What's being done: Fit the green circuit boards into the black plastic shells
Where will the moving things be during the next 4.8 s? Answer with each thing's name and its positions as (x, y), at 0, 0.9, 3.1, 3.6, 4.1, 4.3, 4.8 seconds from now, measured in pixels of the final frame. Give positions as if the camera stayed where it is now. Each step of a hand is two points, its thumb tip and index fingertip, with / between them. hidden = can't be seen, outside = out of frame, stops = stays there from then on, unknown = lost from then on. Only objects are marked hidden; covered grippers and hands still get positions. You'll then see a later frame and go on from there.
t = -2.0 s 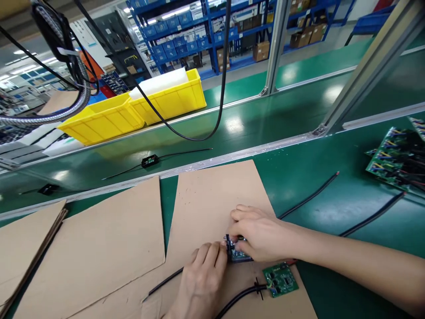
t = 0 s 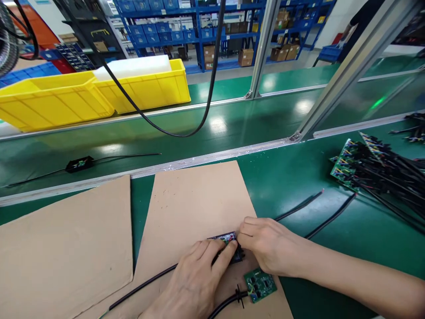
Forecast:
green circuit board with cables: (227, 244) (228, 246) hidden (130, 160) stops
black plastic shell: (229, 251) (230, 252) hidden (131, 162) stops
black plastic shell: hidden hidden hidden hidden (228, 265) (230, 271) (249, 221)
black plastic shell: hidden hidden outside hidden (212, 236) (187, 231) (151, 236)
left hand: (216, 270)/(234, 246) (221, 271)/(233, 240) outside unknown

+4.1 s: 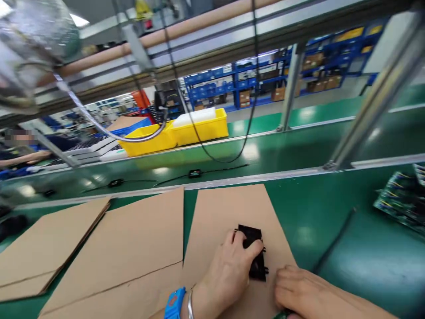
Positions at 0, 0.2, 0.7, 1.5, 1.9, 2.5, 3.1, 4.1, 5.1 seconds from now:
green circuit board with cables: (282, 315) (282, 315) (282, 315) (282, 315) (268, 290) (259, 282) (258, 277) (257, 282) (255, 278)
black plastic shell: (256, 264) (258, 269) (274, 228) (258, 267) (258, 267) (258, 267) (255, 268) (259, 271) (258, 272)
black plastic shell: (243, 244) (223, 231) (200, 227) (241, 226) stops
left hand: (240, 262)/(260, 245) (237, 237)/(237, 219) (216, 226)/(220, 223) (242, 219)/(244, 214) (268, 290)/(267, 291) (258, 296)/(249, 261) (252, 290)/(248, 260) (239, 283)/(243, 260) (236, 275)/(243, 268)

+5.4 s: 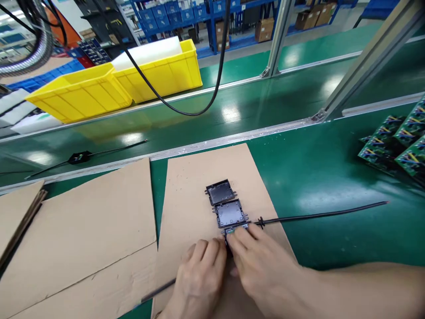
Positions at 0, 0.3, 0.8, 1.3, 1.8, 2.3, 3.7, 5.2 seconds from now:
green circuit board with cables: (233, 236) (232, 247) (242, 238) (237, 239) (238, 245) (235, 237) (236, 239) (233, 245)
black plastic shell: (233, 238) (230, 251) (245, 244) (238, 241) (237, 246) (235, 239) (238, 244) (233, 249)
left hand: (219, 253)/(225, 245) (209, 258)/(222, 245) (239, 260)/(252, 245) (232, 255)/(243, 255) (235, 262)/(241, 264) (233, 259)/(250, 247) (233, 270)/(246, 247) (218, 270)/(237, 255)
right hand: (235, 272)/(236, 260) (235, 271)/(238, 260) (253, 255)/(242, 229) (263, 244)/(250, 223) (265, 243)/(263, 256) (257, 244)/(255, 249) (248, 259)/(235, 235) (254, 251)/(238, 230)

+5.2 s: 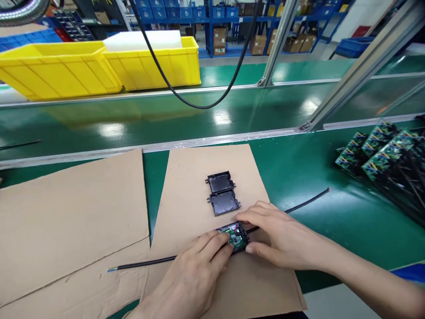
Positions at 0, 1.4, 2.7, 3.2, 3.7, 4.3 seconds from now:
green circuit board with cables: (233, 237) (226, 239) (208, 107) stops
black plastic shell: (234, 240) (226, 243) (207, 110) stops
black plastic shell: (220, 183) (220, 183) (220, 183) (223, 188) (226, 195) (226, 195)
green circuit board with cables: hidden hidden hidden (414, 130) (413, 145) hidden
green circuit board with cables: hidden hidden hidden (395, 144) (401, 161) hidden
green circuit board with cables: hidden hidden hidden (379, 154) (391, 176) hidden
green circuit board with cables: hidden hidden hidden (367, 164) (385, 190) hidden
left hand: (216, 264)/(235, 248) (208, 244)/(213, 249) (181, 122)/(181, 125) unknown
right hand: (252, 244)/(236, 224) (217, 243)/(223, 235) (268, 112)/(262, 109) (404, 133)/(409, 130) (396, 142)/(408, 138) unknown

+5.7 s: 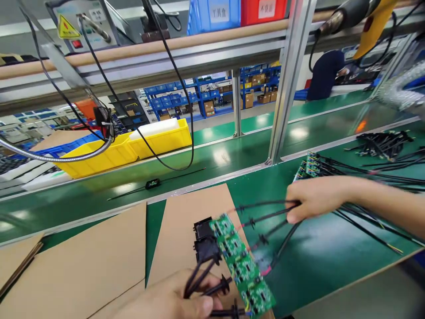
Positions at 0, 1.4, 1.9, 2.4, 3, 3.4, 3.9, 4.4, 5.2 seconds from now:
green circuit board with cables: (222, 227) (253, 277) (218, 233) (205, 228) (200, 232) (201, 234) stops
green circuit board with cables: (232, 248) (256, 294) (228, 246) stops
green circuit board with cables: (244, 270) (258, 300) (238, 266) stops
left hand: (215, 298)/(222, 295) (222, 311)/(228, 288) (187, 260)/(200, 247) (204, 224)/(204, 226) (195, 242)/(199, 227) (196, 242)/(200, 226) (180, 243)/(189, 244) (183, 237)/(191, 237) (187, 240)/(189, 238)
right hand: (290, 222)/(298, 219) (258, 278)/(249, 273) (226, 234)/(231, 232) (214, 221)/(208, 218) (203, 231)/(202, 232) (206, 227)/(205, 231) (205, 233)/(204, 234) (205, 232)/(203, 233) (201, 235)/(203, 234)

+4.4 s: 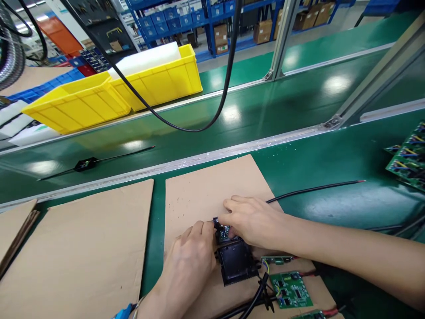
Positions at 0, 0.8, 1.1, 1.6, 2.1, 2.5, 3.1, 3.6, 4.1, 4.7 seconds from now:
black plastic shell: (227, 233) (226, 237) (216, 239) (227, 238) (228, 228) (223, 229) (223, 228) (228, 232) (220, 177) (202, 136)
green circuit board with cables: (226, 231) (224, 246) (212, 245) (225, 245) (227, 226) (220, 229) (220, 225) (228, 232) (219, 176) (202, 134)
left hand: (201, 235)/(212, 233) (206, 235)/(209, 231) (206, 238)/(213, 246) (231, 260)/(240, 236) (224, 241)/(235, 233) (225, 246)/(234, 236) (221, 246)/(239, 229) (230, 248)/(242, 223) (179, 182)/(190, 178) (181, 145)/(177, 136)
right hand: (231, 227)/(229, 228) (227, 233)/(230, 230) (212, 251)/(221, 250) (241, 249)/(230, 219) (243, 242)/(226, 216) (259, 215)/(245, 219) (250, 230)/(248, 231) (249, 219)/(248, 224) (236, 161)/(231, 161) (235, 124)/(234, 119)

